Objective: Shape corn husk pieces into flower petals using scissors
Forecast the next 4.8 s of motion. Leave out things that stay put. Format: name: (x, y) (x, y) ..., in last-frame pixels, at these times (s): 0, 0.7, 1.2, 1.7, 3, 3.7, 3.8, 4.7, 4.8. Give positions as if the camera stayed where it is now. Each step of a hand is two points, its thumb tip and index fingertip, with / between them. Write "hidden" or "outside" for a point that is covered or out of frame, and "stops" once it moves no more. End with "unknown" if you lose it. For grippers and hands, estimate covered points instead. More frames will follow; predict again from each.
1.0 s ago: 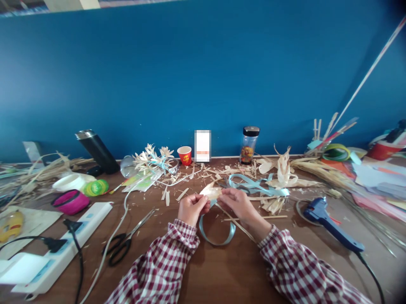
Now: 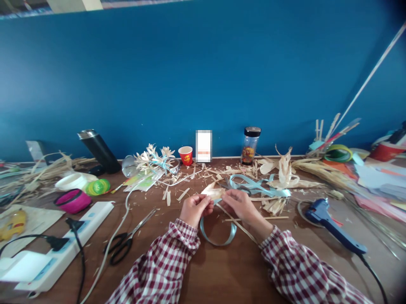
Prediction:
pale corn husk piece: (215, 194) (215, 195) (216, 196) (215, 199) (214, 203) (217, 202) (217, 202) (218, 205) (220, 203)
left hand: (211, 196)/(210, 199) (213, 195)/(213, 199) (215, 198)/(213, 204) (220, 204)/(217, 207) (220, 206)/(213, 199) (223, 208)/(211, 191) (222, 207)/(208, 187) (224, 210)/(223, 198) (223, 211)/(227, 212)

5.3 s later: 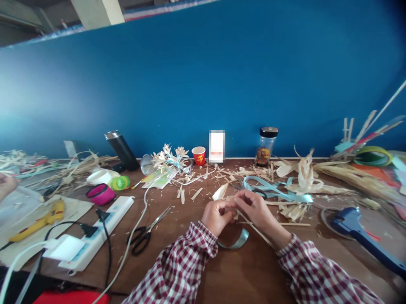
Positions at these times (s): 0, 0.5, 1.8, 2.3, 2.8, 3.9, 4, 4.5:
pale corn husk piece: (231, 203) (228, 201) (213, 191) (211, 190) stops
black-handled scissors: hidden (250, 194) (256, 180) (244, 177) (251, 182) (231, 211) stops
left hand: (237, 211)/(238, 208) (230, 200)/(226, 198) (220, 194)/(216, 190) (219, 194)/(214, 189) (218, 194)/(214, 189) (207, 190)/(203, 183) stops
right hand: (234, 199)/(236, 204) (231, 199)/(234, 211) (258, 185)/(253, 180) (250, 185)/(260, 170) (250, 188)/(249, 183) (240, 216)/(228, 222) (238, 217)/(228, 224) (238, 218)/(229, 227)

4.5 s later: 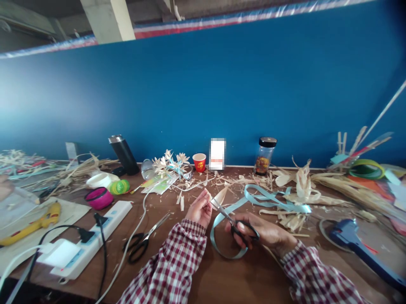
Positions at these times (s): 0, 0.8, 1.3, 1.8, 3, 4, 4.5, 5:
black-handled scissors: (231, 220) (232, 219) (232, 220) (233, 219) (233, 219) (232, 216) (241, 204) (238, 205)
left hand: (208, 197)/(205, 190) (207, 197)/(205, 191) (207, 196)/(205, 191) (208, 197)/(205, 191) (206, 196)/(204, 190) (206, 197)/(203, 191) (211, 198)/(209, 192) (217, 199)/(214, 195)
right hand: (239, 225)/(230, 234) (239, 225)/(229, 232) (239, 224)/(230, 232) (239, 224)/(229, 231) (240, 222)/(229, 230) (237, 218)/(232, 228) (242, 211)/(243, 205) (245, 214)/(244, 204)

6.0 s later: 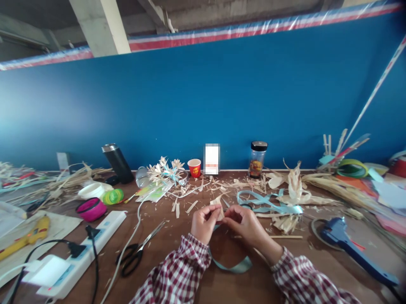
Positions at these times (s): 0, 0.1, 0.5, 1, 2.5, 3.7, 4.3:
pale corn husk piece: (219, 211) (219, 211) (216, 208) (211, 207) (190, 205) (190, 205) (191, 201)
left hand: (221, 209)/(222, 207) (221, 208)/(221, 206) (221, 209)/(207, 190) (213, 206)/(207, 198) (219, 207)/(218, 213) (177, 202)/(178, 198) (187, 203)/(190, 203)
right hand: (224, 219)/(227, 221) (225, 219)/(227, 224) (228, 213)/(231, 220) (236, 206)/(239, 214) (223, 217)/(229, 227) (228, 213)/(231, 220) (228, 212)/(231, 219)

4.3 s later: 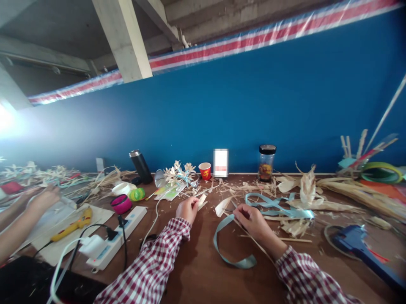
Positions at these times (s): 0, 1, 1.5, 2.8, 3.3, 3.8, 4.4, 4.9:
pale corn husk piece: (201, 201) (230, 210) (229, 211) (229, 208) stops
left hand: (197, 203)/(200, 203) (227, 207)/(227, 211) (226, 207)/(225, 210) (227, 209)/(227, 209) (228, 213)/(228, 212) (229, 215)/(227, 214) (228, 210)/(225, 212) (229, 211)/(227, 212)
right hand: (234, 211)/(236, 218) (233, 206)/(234, 206) (232, 208)/(233, 207) (234, 208)/(234, 209) (231, 212)/(232, 211) (232, 212)/(235, 215) stops

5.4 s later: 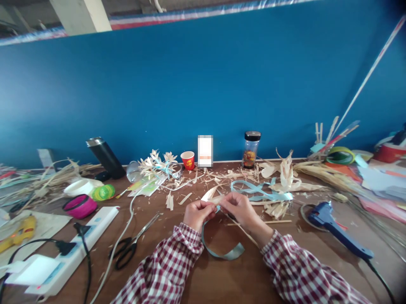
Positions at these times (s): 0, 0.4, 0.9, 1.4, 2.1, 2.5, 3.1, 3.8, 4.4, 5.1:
pale corn husk piece: (217, 200) (216, 200) (215, 201) (219, 200) (217, 202) (218, 200) (218, 201) (217, 207) (215, 210) (219, 206)
left hand: (218, 204)/(212, 206) (217, 204)/(212, 206) (216, 202)/(207, 198) (214, 198)/(210, 197) (218, 203)/(211, 198) (216, 202)/(211, 198) (214, 199)/(213, 198) (218, 207)/(212, 198) (214, 202)/(211, 202) (214, 205)/(217, 196)
right hand: (219, 200)/(225, 205) (219, 201)/(223, 203) (220, 200)/(226, 202) (222, 198)/(230, 200) (220, 199)/(228, 201) (222, 198)/(230, 198) (222, 199)/(231, 198) (218, 204)/(224, 196) (218, 206)/(220, 200) (224, 196)/(225, 195)

